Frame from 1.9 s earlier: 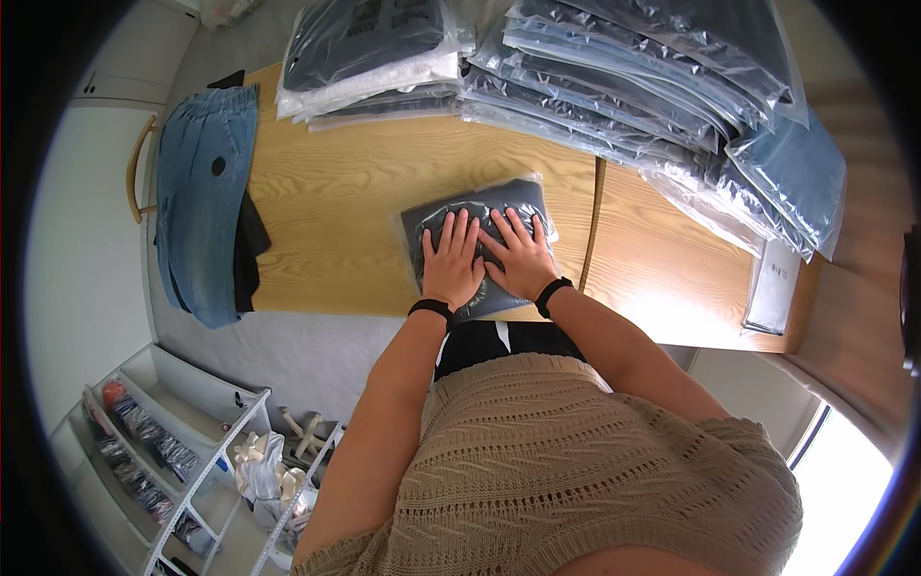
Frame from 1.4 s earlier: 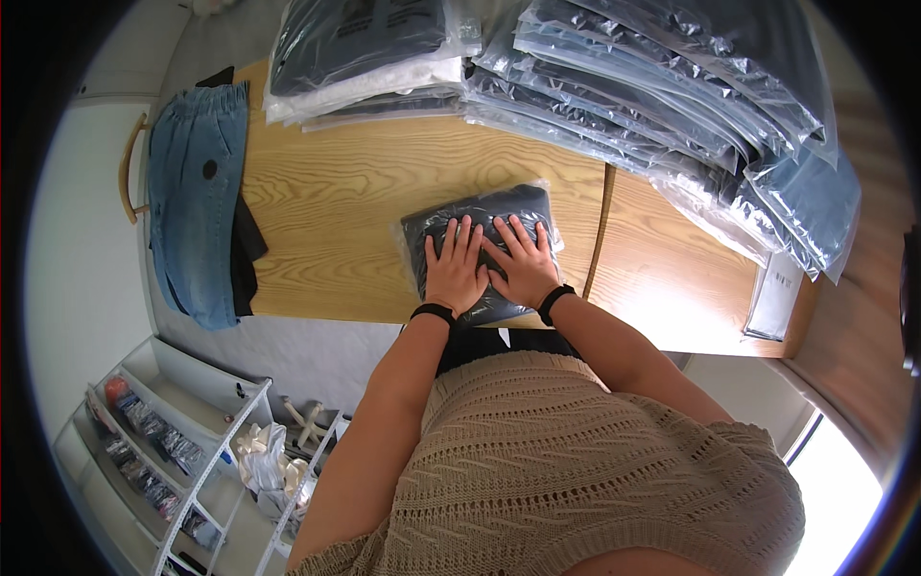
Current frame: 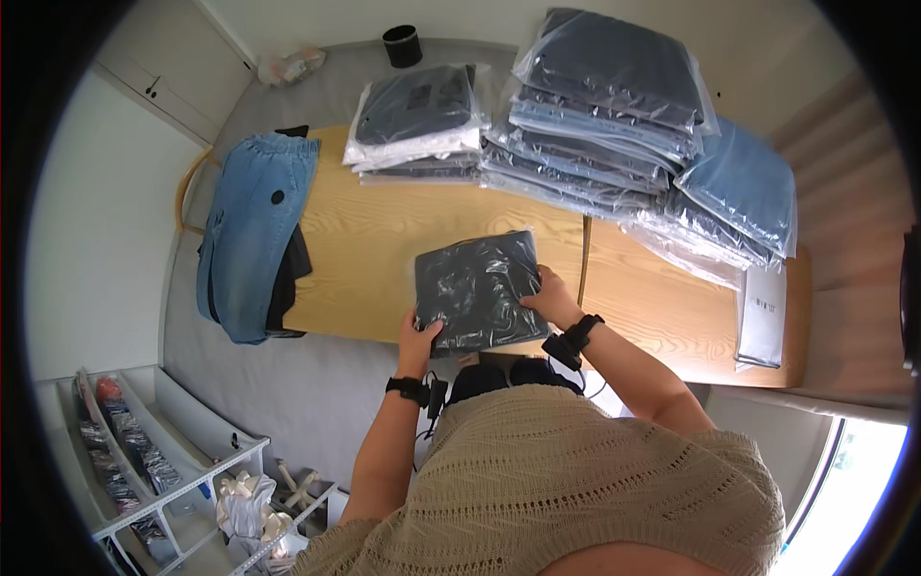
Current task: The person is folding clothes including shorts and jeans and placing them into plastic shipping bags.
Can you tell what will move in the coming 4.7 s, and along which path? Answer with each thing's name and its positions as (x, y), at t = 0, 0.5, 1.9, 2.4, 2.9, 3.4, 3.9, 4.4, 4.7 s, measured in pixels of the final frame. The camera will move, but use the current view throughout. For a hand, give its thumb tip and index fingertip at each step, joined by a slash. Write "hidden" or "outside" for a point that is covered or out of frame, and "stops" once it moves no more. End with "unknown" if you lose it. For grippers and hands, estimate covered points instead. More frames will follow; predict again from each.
dark garment in clear plastic bag: (479, 292) (387, 133) (425, 89) stops
blue jeans with elastic waist: (255, 233) (255, 233) (255, 233) (254, 236) (255, 237) (229, 229) (311, 289) (407, 297) (437, 300)
left hand: (439, 322)/(428, 308) (335, 175)/(316, 152) (290, 273)/(276, 267) (271, 274)/(274, 274) (286, 261)/(281, 258) (224, 238)/(231, 244) (431, 318)/(437, 327) (345, 253)/(320, 238) (371, 259)/(348, 262)
right hand: (523, 301)/(539, 267) (465, 140)/(479, 98) (542, 236)/(541, 219) (501, 269)/(495, 252) (504, 284)/(498, 269) (468, 265)/(461, 245) (413, 286)/(409, 292) (492, 338)/(488, 331) (517, 348)/(513, 339)

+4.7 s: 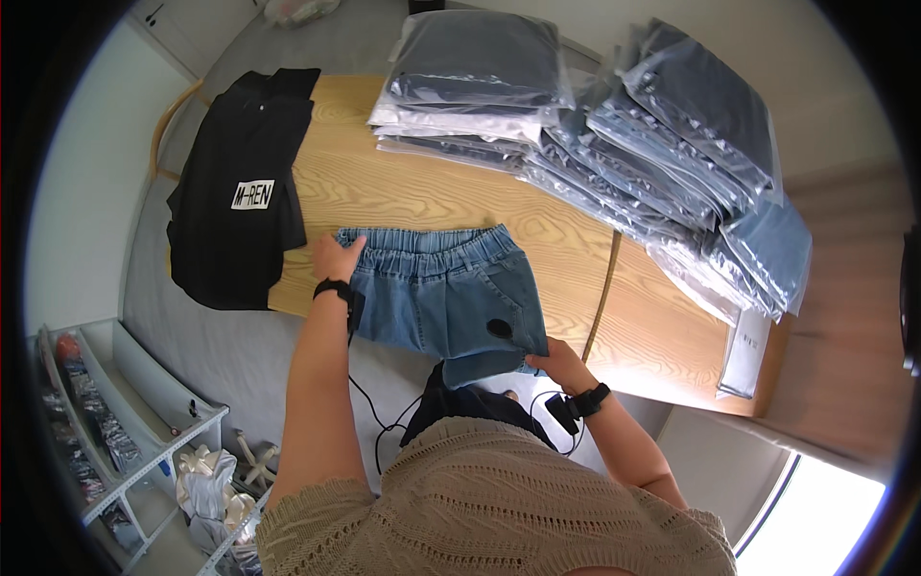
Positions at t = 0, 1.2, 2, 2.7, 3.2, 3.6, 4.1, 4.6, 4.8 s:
blue jeans with elastic waist: (443, 300) (692, 540) (703, 532) (717, 528) (731, 481) (717, 510) (707, 515) (704, 497) (696, 502)
left hand: (361, 241)/(333, 240) (724, 527)/(732, 523) (760, 499)/(764, 496) (767, 466)/(783, 462) (773, 444)/(772, 428) (737, 506)/(747, 497) (726, 510)/(739, 509) (720, 495)/(738, 491) (730, 498)/(739, 491)
right hand: (528, 360)/(522, 348) (648, 552)/(654, 556) (683, 557)/(681, 551) (695, 571)/(705, 561) (732, 517)/(732, 511) (739, 514)/(742, 506) (730, 516)/(739, 507) (719, 510)/(737, 499) (713, 521)/(742, 507)

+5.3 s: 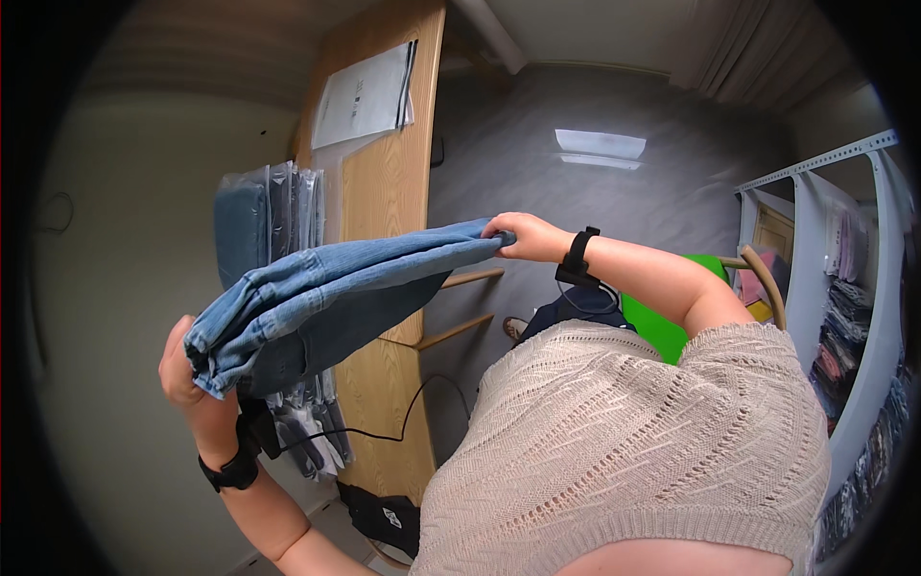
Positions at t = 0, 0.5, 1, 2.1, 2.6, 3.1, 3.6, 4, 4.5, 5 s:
blue jeans with elastic waist: (331, 300) (320, 358) (333, 414) (402, 395) (403, 380) (412, 371) (401, 366) (402, 370) (411, 363) (397, 387)
left hand: (230, 337)/(214, 328) (183, 405)/(179, 406) (170, 517)/(158, 497) (373, 492)/(375, 489) (414, 449)/(402, 445) (441, 440)/(428, 432) (450, 429)/(432, 427) (463, 426)/(440, 426) (452, 418)/(437, 414) (435, 427)/(426, 421)
right hand: (500, 254)/(485, 236) (499, 301)/(488, 293) (527, 276)/(513, 266) (397, 235)/(386, 223) (411, 213)/(414, 202) (410, 196)/(421, 179) (392, 195)/(399, 174) (371, 192)/(384, 187) (399, 333)/(396, 331) (437, 388)/(423, 398)

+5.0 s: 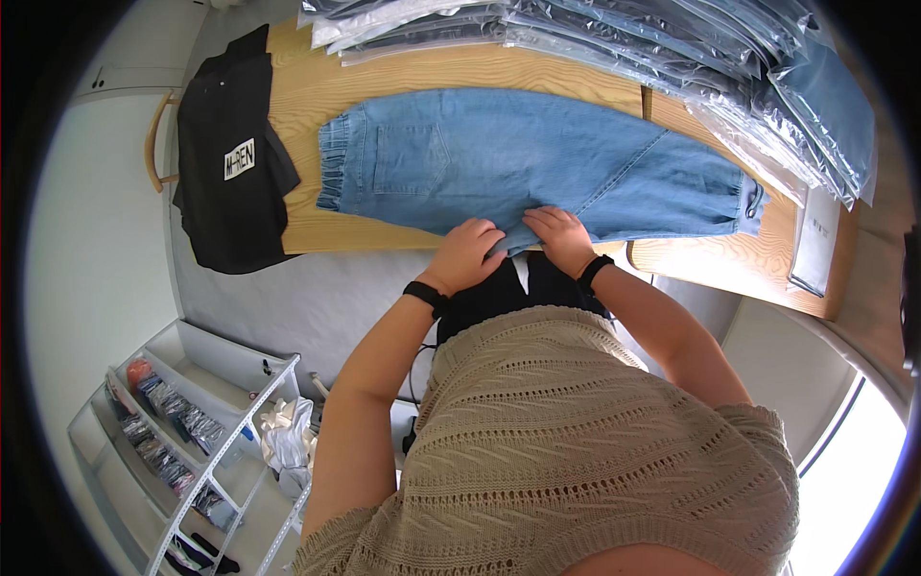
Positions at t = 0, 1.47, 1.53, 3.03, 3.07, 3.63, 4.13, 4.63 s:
blue jeans with elastic waist: (525, 161) (531, 157) (533, 156) (565, 158) (565, 159) (543, 156) stops
left hand: (492, 252)/(500, 236) (476, 200)/(481, 182) (496, 210)/(504, 185) (496, 223)/(496, 175) stops
right hand: (545, 241)/(526, 219) (569, 179)/(581, 184) (569, 178)/(581, 183) (719, 209)/(726, 204) (718, 209)/(726, 205) (633, 197)/(636, 166) (650, 198)/(643, 168) (675, 206)/(696, 199)

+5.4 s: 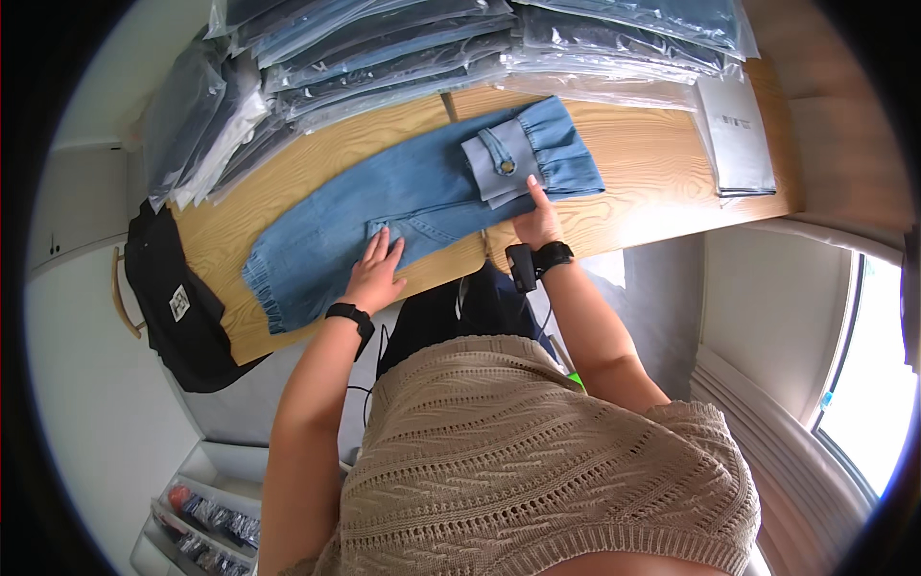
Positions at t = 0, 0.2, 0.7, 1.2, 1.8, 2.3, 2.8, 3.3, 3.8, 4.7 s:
blue jeans with elastic waist: (417, 194) (412, 191) (357, 229) (356, 234) (350, 237) (354, 235) (354, 236) (354, 238) (357, 235) (377, 213)
left hand: (402, 281)/(401, 238) (400, 281)/(400, 239) (408, 279)/(404, 249) (414, 278)/(408, 241) (314, 321)/(309, 310) (295, 310)/(294, 296) (297, 294)/(293, 297) (288, 307)/(293, 299) (284, 306)/(288, 300) (429, 219)/(410, 212)
right hand: (531, 183)/(525, 182) (513, 185)/(519, 179) (437, 239)/(411, 222) (435, 230)/(405, 218) (385, 260)/(373, 232) (395, 261)/(378, 235) (332, 302)/(308, 292) (332, 295)/(309, 282) (369, 314)/(347, 278) (464, 187)/(452, 212)

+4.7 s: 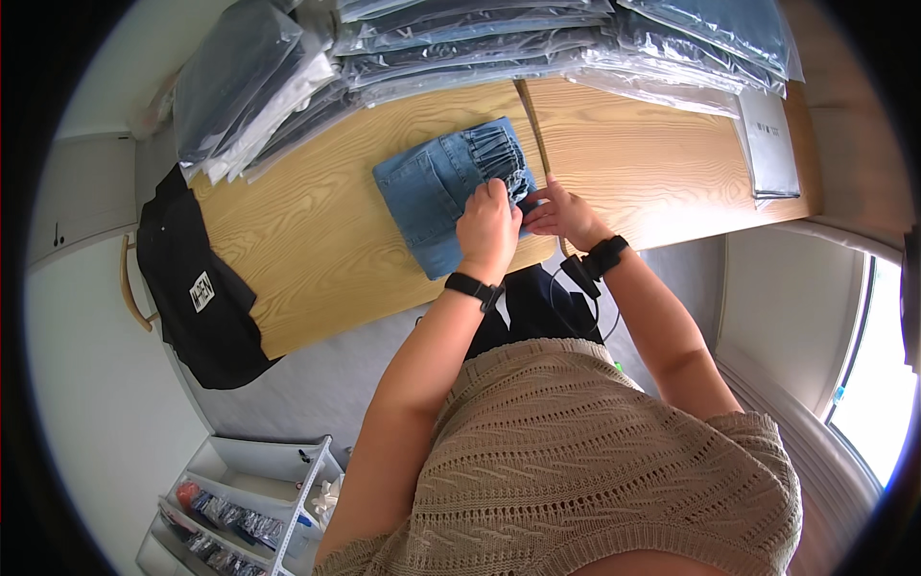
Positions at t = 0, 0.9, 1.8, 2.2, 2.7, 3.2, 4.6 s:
blue jeans with elastic waist: (450, 194) (468, 189) (477, 184) stops
white printed plastic bag: (768, 144) (768, 144) (768, 144) (768, 144) (775, 140) (770, 138) (281, 267)
left hand: (515, 204)/(499, 195) (454, 247)/(435, 211) (492, 242)/(490, 206) (472, 245)/(466, 207) (454, 249)/(443, 210) (457, 248)/(445, 210) (274, 323)/(282, 308)
right hand: (548, 175)/(527, 200) (528, 196)/(513, 182) (504, 207)/(494, 177) (641, 159)/(635, 151) (752, 188)/(754, 188) (765, 178)/(761, 183) (433, 271)/(429, 263)

